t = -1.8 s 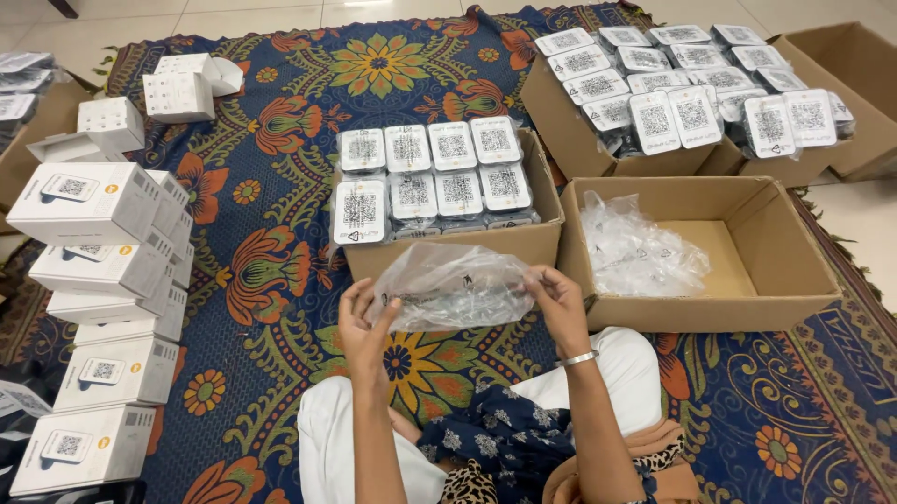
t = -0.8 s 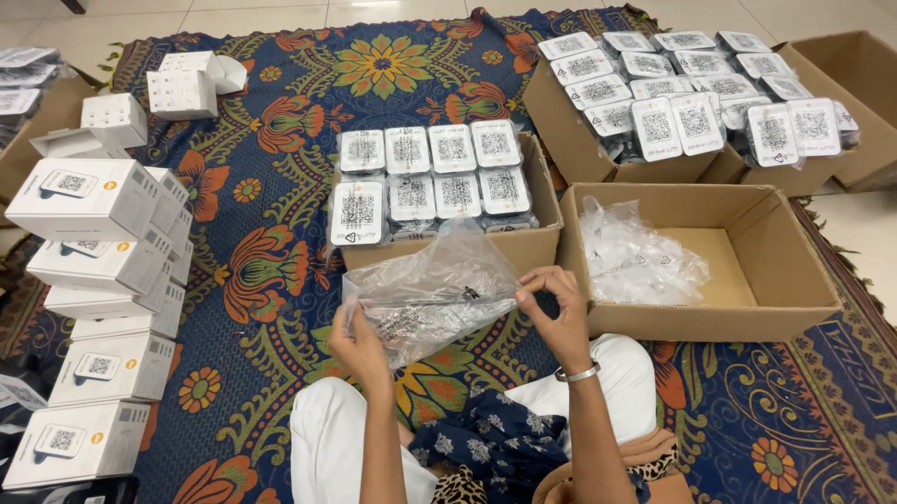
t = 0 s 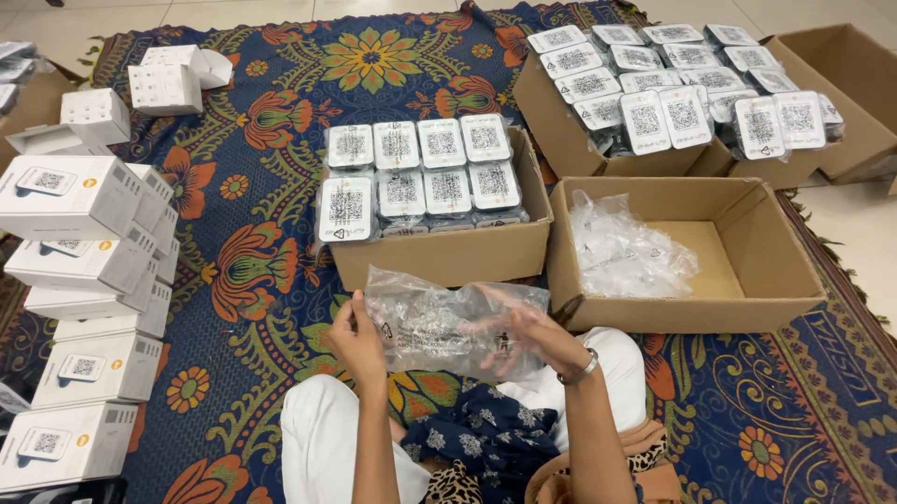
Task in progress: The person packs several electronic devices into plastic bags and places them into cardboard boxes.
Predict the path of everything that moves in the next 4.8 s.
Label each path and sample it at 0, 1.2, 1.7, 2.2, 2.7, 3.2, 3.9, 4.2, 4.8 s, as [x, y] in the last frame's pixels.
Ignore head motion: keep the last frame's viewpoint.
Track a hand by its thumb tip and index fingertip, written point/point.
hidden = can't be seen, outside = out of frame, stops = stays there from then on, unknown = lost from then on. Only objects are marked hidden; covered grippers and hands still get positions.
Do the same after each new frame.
clear plastic bag: [448, 326] [219, 501] [281, 380] [380, 318] [397, 323] [404, 312] [460, 318] [426, 324] [450, 282]
black device with white QR code face: hidden outside outside [430, 344] [504, 369] [523, 335] [497, 341] [492, 347] [463, 298]
left hand: [355, 293]/[369, 318] outside outside [416, 347]/[410, 345] [474, 331]/[485, 351] [442, 342]/[448, 324] [453, 295]/[451, 296] [464, 297]/[456, 296] [496, 333]/[502, 316]
right hand: [522, 314]/[482, 286] [261, 478]/[240, 426] [327, 385]/[325, 338] [471, 342]/[462, 350] [516, 349]/[509, 346] [552, 321]/[530, 325] [536, 316]/[525, 322] [504, 345]/[508, 339] [497, 334]/[490, 315]

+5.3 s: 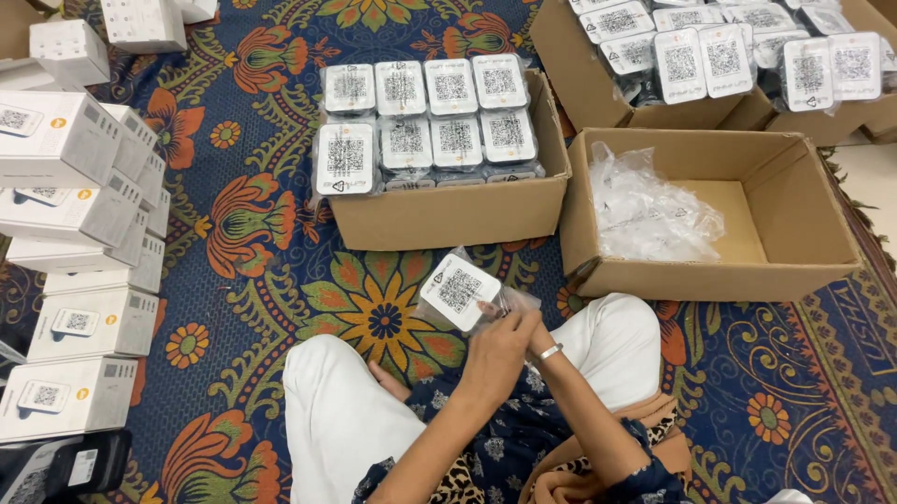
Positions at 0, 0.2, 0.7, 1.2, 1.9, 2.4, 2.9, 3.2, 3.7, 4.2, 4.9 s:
clear plastic bag: [474, 294] [466, 298] [445, 299] [444, 300] [447, 300] [443, 307] [441, 309] [436, 281] [418, 169] [415, 152] [414, 163]
black device with white QR code face: [458, 291] [450, 305] [441, 326] [442, 323] [442, 323] [442, 323] [440, 310] [436, 281] [418, 169] [415, 153] [414, 163]
left hand: [521, 336]/[535, 316] [507, 310]/[499, 310] [429, 281]/[434, 262] [401, 257]/[402, 252] [427, 268]/[435, 268] [429, 272]/[422, 261] [448, 300]/[433, 288] [427, 243]/[416, 258] [401, 164]/[401, 160] [408, 179]/[397, 154] [418, 212]/[400, 168]
right hand: [485, 309]/[481, 305] [473, 300]/[484, 299] [484, 269]/[457, 271] [496, 277]/[492, 271] [473, 290]/[470, 272] [452, 284]/[453, 274] [466, 283]/[460, 278] [438, 338]/[455, 247] [410, 183]/[424, 151] [418, 189]/[419, 142] [423, 212]/[421, 157]

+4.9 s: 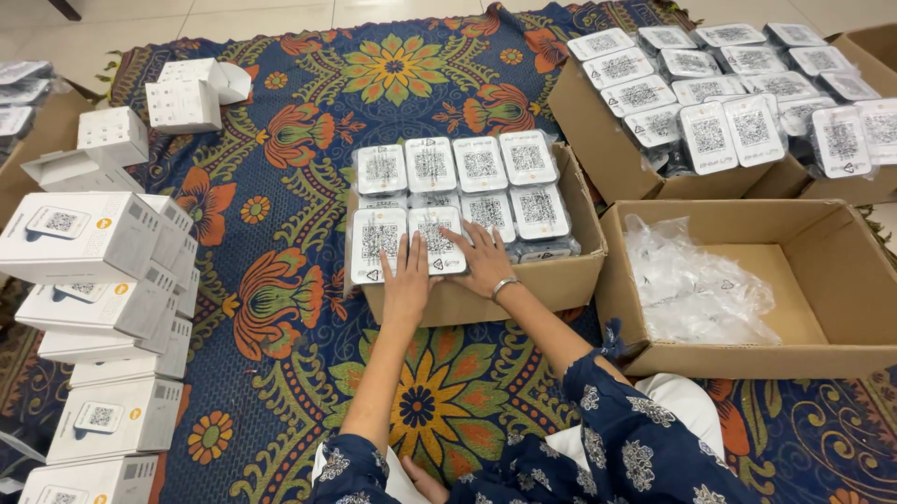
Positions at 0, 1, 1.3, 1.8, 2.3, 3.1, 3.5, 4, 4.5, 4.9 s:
clear plastic bag: hidden [668, 283] [622, 366] [464, 333] [470, 335] [570, 397] [561, 433] [495, 377] [495, 365] [478, 361]
left hand: [440, 280]/[422, 239] [625, 298]/[612, 264] [627, 319]/[602, 266] [394, 327]/[411, 315] [413, 361]/[415, 338] [466, 357]/[461, 330] [523, 356]/[511, 350] [399, 324]/[397, 331] [497, 375]/[448, 338] [531, 412]/[533, 376]
right hand: [445, 281]/[442, 228] [675, 272]/[695, 272] [637, 273]/[636, 280] [643, 303]/[622, 310] [560, 359]/[545, 364] [642, 380]/[550, 345] [575, 368]/[515, 366] [621, 379]/[561, 333] [615, 382]/[561, 327] [577, 386]/[541, 335]

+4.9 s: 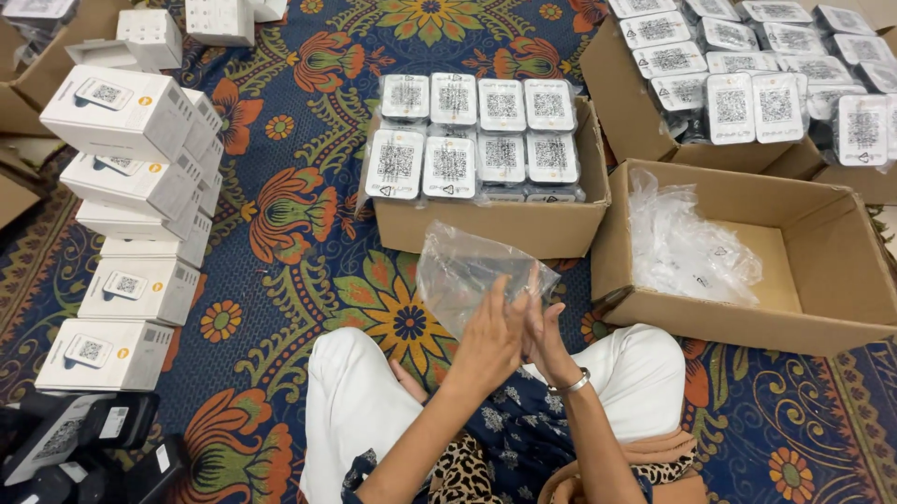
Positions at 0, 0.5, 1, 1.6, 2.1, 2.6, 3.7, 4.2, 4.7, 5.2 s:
clear plastic bag: [476, 277] [441, 306] [241, 346] [197, 385] [253, 319] [438, 282] [465, 290] [555, 304] [520, 293] [518, 290]
black device with white QR code face: [157, 469] [157, 469] [157, 469] [116, 479] [209, 384] [433, 290] [584, 319] [586, 321] [557, 322] [529, 302]
left hand: [517, 327]/[524, 290] [415, 322]/[424, 294] [226, 383]/[182, 374] [155, 479]/[150, 466] [219, 394]/[211, 371] [424, 287]/[424, 253] [510, 308]/[519, 288] [539, 295]/[563, 262] [525, 344]/[556, 299] [568, 366]/[613, 331]
right hand: [562, 305]/[537, 269] [517, 306]/[456, 291] [263, 399]/[250, 373] [210, 471]/[193, 457] [272, 376]/[253, 341] [484, 325]/[486, 301] [620, 337]/[600, 329] [635, 330]/[610, 312] [597, 342]/[580, 336] [565, 345]/[566, 323]

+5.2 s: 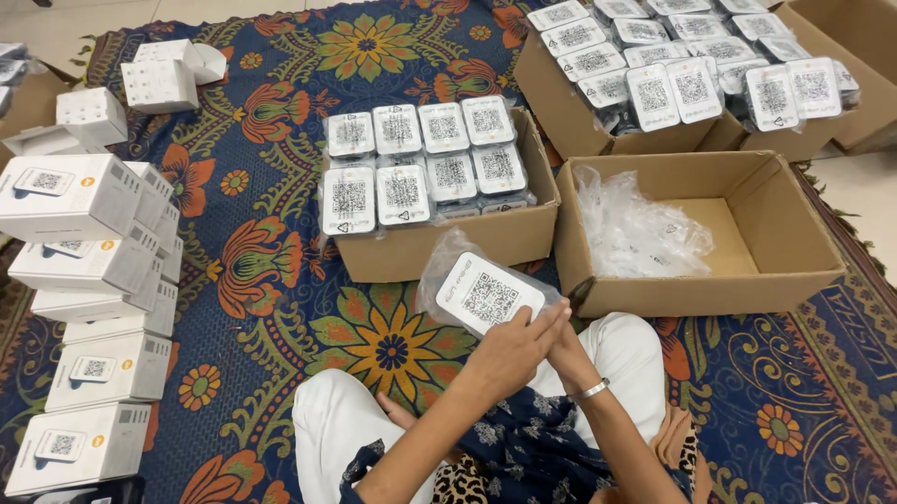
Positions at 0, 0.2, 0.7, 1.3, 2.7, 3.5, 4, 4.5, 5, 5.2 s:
clear plastic bag: [476, 287] [503, 299] [474, 342] [460, 320] [462, 331] [459, 204] [453, 188] [451, 174] [448, 190] [441, 187]
black device with white QR code face: [489, 297] [488, 296] [472, 352] [452, 346] [461, 341] [459, 204] [453, 188] [451, 174] [448, 190] [441, 187]
left hand: [530, 348]/[563, 308] [550, 367]/[588, 325] [470, 346]/[475, 305] [419, 287]/[419, 281] [469, 317]/[467, 293] [433, 179]/[421, 189] [439, 203]/[436, 181] [426, 215]/[436, 186] [428, 226]/[431, 199] [442, 219]/[440, 191]
right hand: [531, 332]/[530, 311] [505, 319]/[505, 311] [482, 329]/[476, 323] [520, 292]/[519, 284] [463, 308]/[466, 295] [460, 235]/[469, 197] [450, 202]/[457, 174] [455, 213]/[457, 174] [454, 228]/[454, 185] [488, 230]/[475, 184]

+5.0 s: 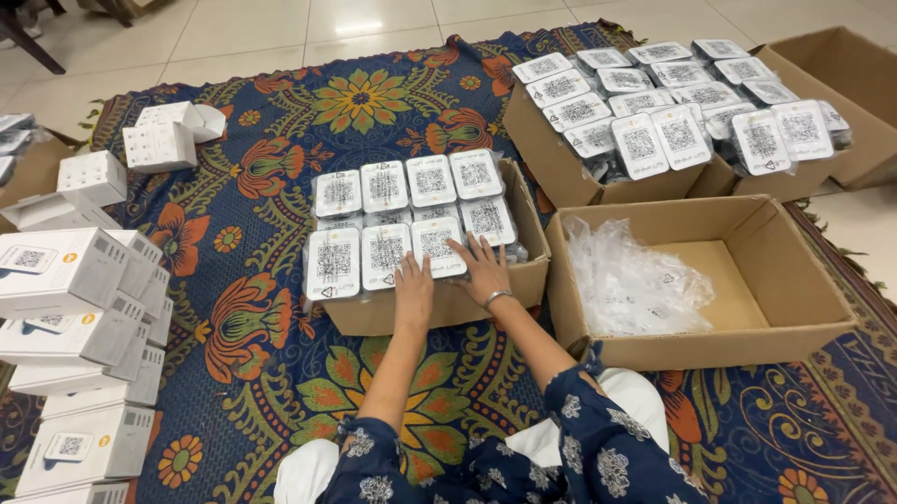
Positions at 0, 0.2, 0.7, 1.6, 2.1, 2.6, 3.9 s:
clear plastic bag: hidden hidden hidden [471, 342] [440, 366] [441, 397] [494, 433]
left hand: [421, 280]/[423, 252] [434, 274]/[433, 245] [543, 311]/[546, 285] [409, 345]/[418, 344] [376, 374]/[360, 368] [355, 373]/[357, 364] [448, 367]/[446, 358]
right hand: [447, 283]/[446, 239] [483, 284]/[468, 238] [593, 277]/[630, 243] [528, 347]/[527, 331] [519, 369]/[516, 361] [505, 382]/[482, 335] [460, 418]/[446, 385]

